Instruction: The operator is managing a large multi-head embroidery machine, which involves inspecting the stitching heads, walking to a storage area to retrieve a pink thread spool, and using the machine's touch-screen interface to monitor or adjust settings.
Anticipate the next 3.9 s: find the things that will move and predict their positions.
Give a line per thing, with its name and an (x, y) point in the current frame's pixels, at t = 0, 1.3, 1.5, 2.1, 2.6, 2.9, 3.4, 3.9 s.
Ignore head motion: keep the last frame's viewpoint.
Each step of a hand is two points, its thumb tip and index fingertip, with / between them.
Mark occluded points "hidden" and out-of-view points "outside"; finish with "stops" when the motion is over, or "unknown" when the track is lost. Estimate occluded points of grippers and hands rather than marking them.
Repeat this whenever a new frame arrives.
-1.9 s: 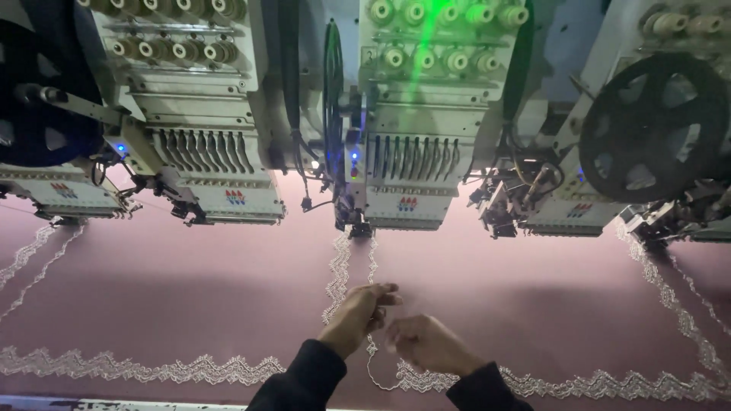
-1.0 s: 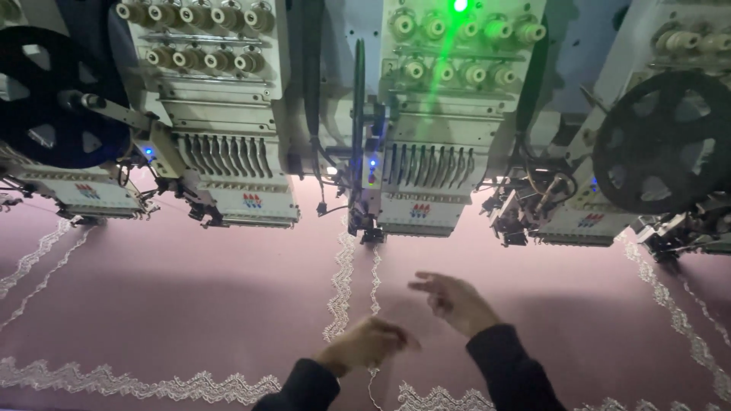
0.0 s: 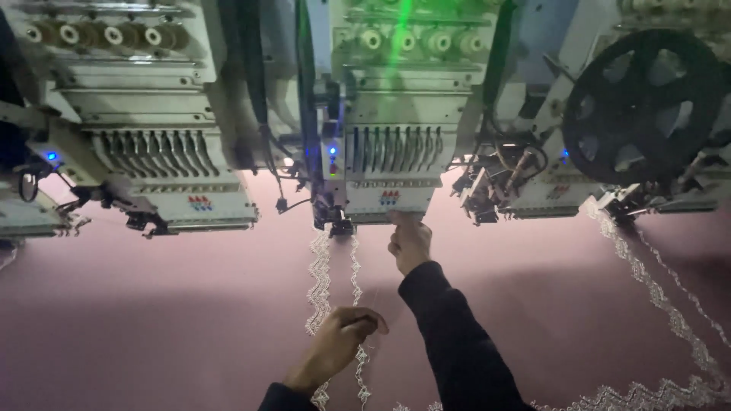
loose white thread scraps: (380, 314) (433, 324) (439, 312) (464, 295) (480, 283) (489, 284) (505, 318) (473, 316)
left hand: (368, 325)/(386, 334) (404, 329)/(384, 340) (412, 329)/(393, 340) (526, 309)/(517, 298) (534, 297)/(530, 281) (539, 299)/(531, 291) (481, 293)/(487, 315) (460, 324)/(454, 331)
right hand: (389, 214)/(404, 220) (496, 296)/(487, 294) (576, 266)/(571, 257) (587, 245)/(611, 233) (612, 253)/(598, 251) (571, 257)/(568, 255) (499, 348)/(487, 354) (481, 337)/(499, 310)

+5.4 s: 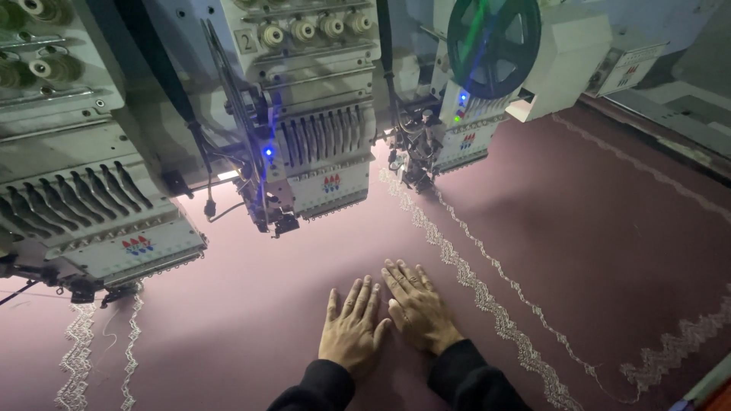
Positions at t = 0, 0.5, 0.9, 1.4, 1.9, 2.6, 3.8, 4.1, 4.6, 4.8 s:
loose white thread scraps: hidden (375, 280) hidden hidden hidden (374, 251) (387, 249) hidden hidden hidden
left hand: (390, 321)/(378, 286) (381, 307)/(365, 273) (383, 293)/(367, 261) (389, 289)/(373, 254) (392, 295)/(376, 260) (391, 305)/(373, 268) (404, 276)/(385, 249) (398, 279)/(388, 252) (389, 272)/(382, 249) (389, 271)/(382, 250)
right hand: (393, 303)/(384, 270) (385, 285)/(380, 253) (379, 257)/(378, 231) (374, 228)/(376, 205) (362, 231)/(366, 213) (380, 208)/(378, 204) (400, 199)/(402, 202) (381, 197)/(382, 200) (388, 210)/(389, 215) (394, 212)/(394, 217)

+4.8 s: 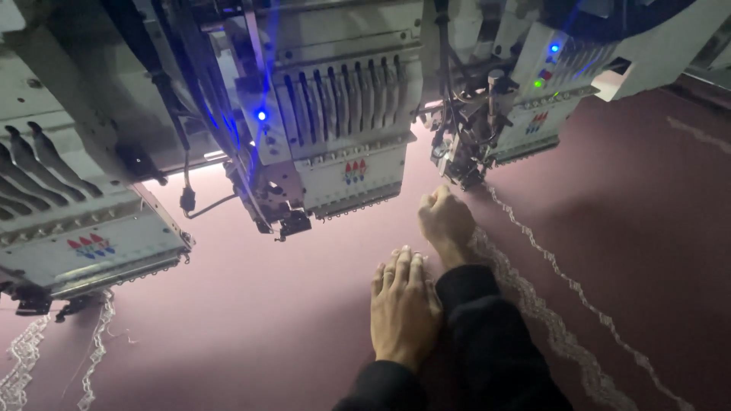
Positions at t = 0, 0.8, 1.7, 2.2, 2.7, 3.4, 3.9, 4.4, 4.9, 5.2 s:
loose white thread scraps: hidden (419, 266) (426, 289) (374, 403) (374, 403) (439, 344) (356, 344) stops
left hand: (429, 291)/(419, 262) (418, 297)/(417, 263) (421, 328)/(424, 289) outside/(316, 392) outside/(326, 366) outside/(455, 374) (257, 377)/(237, 359) (259, 369)/(264, 367) (262, 358)/(266, 357) (262, 400)/(262, 404)
right hand: (433, 213)/(432, 220) (458, 218)/(450, 212) (433, 336)/(421, 295) outside/(444, 380) outside (457, 403)/(456, 354) outside/(336, 406) outside/(304, 402) outside/(304, 394) outside/(299, 403)

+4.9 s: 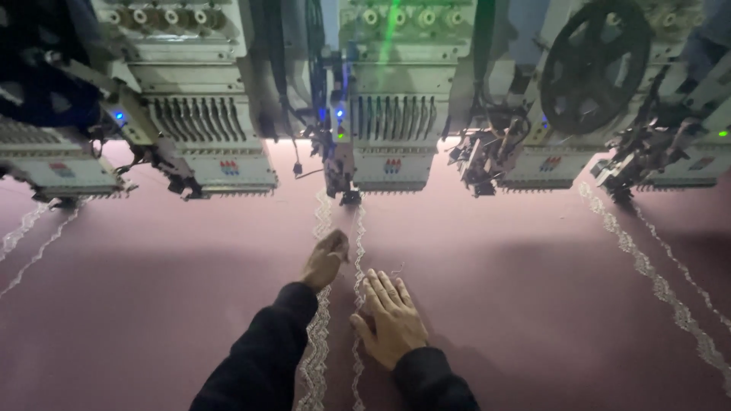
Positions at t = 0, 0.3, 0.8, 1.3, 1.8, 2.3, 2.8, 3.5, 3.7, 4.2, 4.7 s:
loose white thread scraps: (397, 272) (397, 272) (379, 327) (369, 327) (372, 298) (366, 299) (366, 308) (234, 340) (163, 382) outside hidden
left hand: (340, 252)/(344, 251) (334, 277)/(334, 278) (359, 347)/(360, 321) (357, 368)/(366, 349) (360, 308)/(365, 284) (347, 317)/(348, 328) (360, 325)/(353, 322) (221, 333)/(224, 327) (136, 390)/(147, 383) outside unknown
right hand: (353, 314)/(363, 278) (355, 320)/(359, 281) (397, 291)/(404, 264) (392, 300)/(392, 272) (387, 303)/(390, 272) (374, 309)/(367, 282) (377, 309)/(364, 280) (224, 361)/(220, 355) (136, 410)/(137, 397) outside outside

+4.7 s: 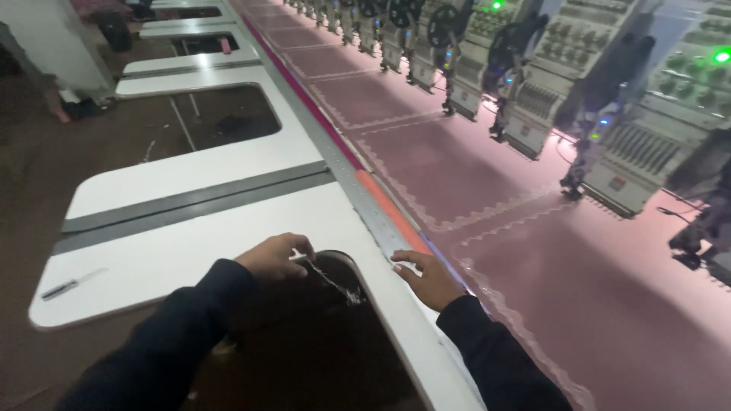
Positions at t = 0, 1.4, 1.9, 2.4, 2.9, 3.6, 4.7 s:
left hand: (304, 273)/(310, 260) (30, 184)/(45, 177) outside outside/(7, 91) outside outside (34, 181)/(60, 168)
right hand: (394, 269)/(390, 261) (116, 168)/(136, 154) (40, 143)/(67, 131) (3, 124)/(32, 112) outside outside/(2, 252) (84, 280)/(101, 283)

